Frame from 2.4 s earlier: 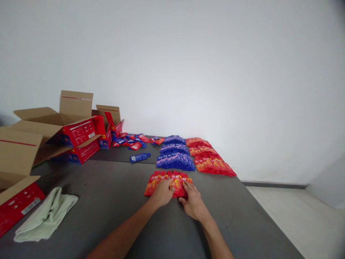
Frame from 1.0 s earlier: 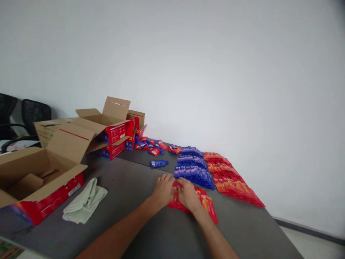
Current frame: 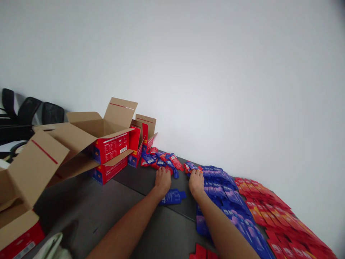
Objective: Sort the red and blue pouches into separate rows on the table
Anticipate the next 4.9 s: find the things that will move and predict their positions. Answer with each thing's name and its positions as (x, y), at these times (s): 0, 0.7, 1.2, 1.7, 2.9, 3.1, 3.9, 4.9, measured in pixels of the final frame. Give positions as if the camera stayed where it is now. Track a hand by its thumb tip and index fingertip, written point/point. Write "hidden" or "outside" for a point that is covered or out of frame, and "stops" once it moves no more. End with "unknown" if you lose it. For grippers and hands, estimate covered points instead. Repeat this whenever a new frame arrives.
red pouch: (168, 170) (157, 169) (156, 196) outside outside outside outside outside
red pouch: (189, 168) (179, 173) (165, 223) outside outside outside hidden hidden
left hand: (168, 175)/(169, 173) (160, 180)/(164, 174) (151, 233)/(163, 219) outside outside outside outside outside
right hand: (195, 177)/(193, 172) (186, 181)/(179, 172) (176, 232)/(169, 208) outside outside outside outside outside

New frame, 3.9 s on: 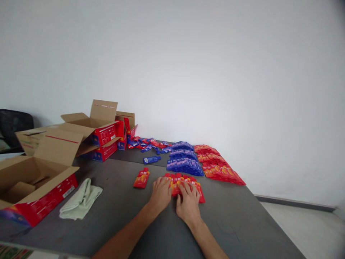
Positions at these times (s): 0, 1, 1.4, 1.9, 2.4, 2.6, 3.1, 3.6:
red pouch: (142, 178) (158, 175) (172, 180) (174, 185) hidden hidden hidden hidden
left hand: (169, 188)/(172, 182) (160, 181)/(155, 172) (174, 186)/(173, 178) (172, 195)/(175, 180) (171, 194)/(175, 185) (168, 197)/(176, 185) (165, 196)/(175, 186) (170, 196)/(176, 186)
right hand: (181, 196)/(179, 185) (167, 189)/(164, 179) (183, 196)/(183, 185) stops

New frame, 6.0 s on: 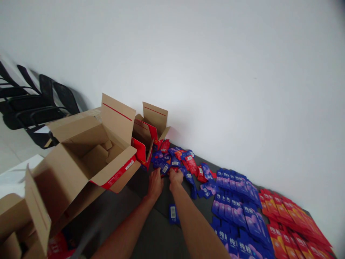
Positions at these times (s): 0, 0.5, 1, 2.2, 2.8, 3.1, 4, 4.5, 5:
pile of red and blue pouches: (178, 163) (178, 163) (178, 163) (183, 169) (173, 185) (168, 198) (165, 189) (164, 203) (163, 216)
blue pouch: hidden (164, 183) (162, 215) (157, 224) stops
red pouch: hidden (177, 186) (173, 223) (168, 237) stops
left hand: (161, 178)/(162, 169) (157, 192)/(162, 183) (152, 238)/(162, 223) (191, 172)/(193, 166) (175, 187)/(181, 179) (170, 197)/(173, 193) (170, 161)/(169, 152) (167, 169)/(168, 160) (168, 184)/(168, 177)

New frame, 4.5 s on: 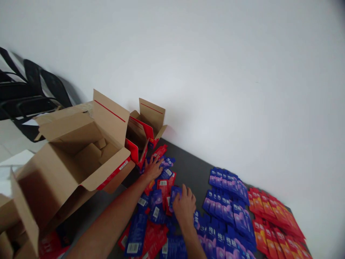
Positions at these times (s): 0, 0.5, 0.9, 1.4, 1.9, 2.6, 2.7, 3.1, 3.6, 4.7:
pile of red and blue pouches: (158, 200) (156, 214) (149, 232) (138, 252) outside outside outside outside stops
blue pouch: (136, 235) (136, 235) (136, 235) outside hidden hidden hidden hidden hidden hidden
red pouch: (155, 243) (155, 243) outside outside outside outside outside outside outside hidden
left hand: (162, 167)/(164, 159) (162, 183)/(163, 175) (156, 198)/(155, 190) (148, 217)/(146, 212) (159, 235)/(160, 224) outside outside outside outside outside
right hand: (179, 192)/(184, 184) (159, 220)/(171, 205) (149, 244)/(163, 222) outside/(155, 242) outside/(159, 251) outside outside outside outside outside

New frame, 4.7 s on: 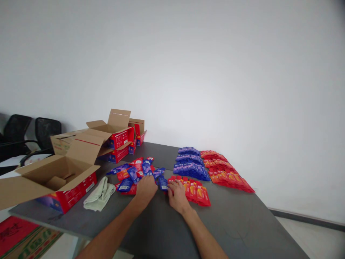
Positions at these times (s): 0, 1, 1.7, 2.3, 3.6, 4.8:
red pouch: hidden (178, 180) (172, 192) (173, 192) (182, 187) (176, 186)
left hand: (151, 183)/(152, 182) (176, 176)/(174, 177) (176, 176)/(174, 180) (175, 174)/(172, 180) (170, 190)/(176, 181) (176, 193)/(178, 184)
right hand: (171, 189)/(167, 187) (181, 177)/(180, 184) (177, 178)/(175, 183) (177, 180)/(176, 186) (188, 177)/(187, 176) (178, 190)/(177, 180)

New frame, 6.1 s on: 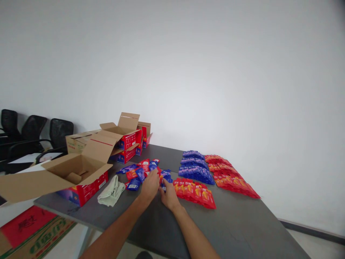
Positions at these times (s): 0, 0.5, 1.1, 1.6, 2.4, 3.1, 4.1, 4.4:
red pouch: (160, 176) (172, 189) (184, 190) (196, 191) (194, 191) (194, 189) hidden hidden
left hand: (156, 176)/(159, 174) (174, 173)/(172, 176) (184, 178)/(183, 181) (194, 199)/(197, 184) (191, 198)/(190, 185) (193, 196)/(191, 186) (148, 178)/(151, 171) (149, 171)/(151, 169)
right hand: (162, 189)/(162, 179) (175, 191)/(176, 197) (188, 192)/(188, 192) (202, 189)/(200, 186) (197, 198)/(198, 187) (196, 197)/(198, 188) (159, 186)/(157, 175) (159, 184)/(158, 173)

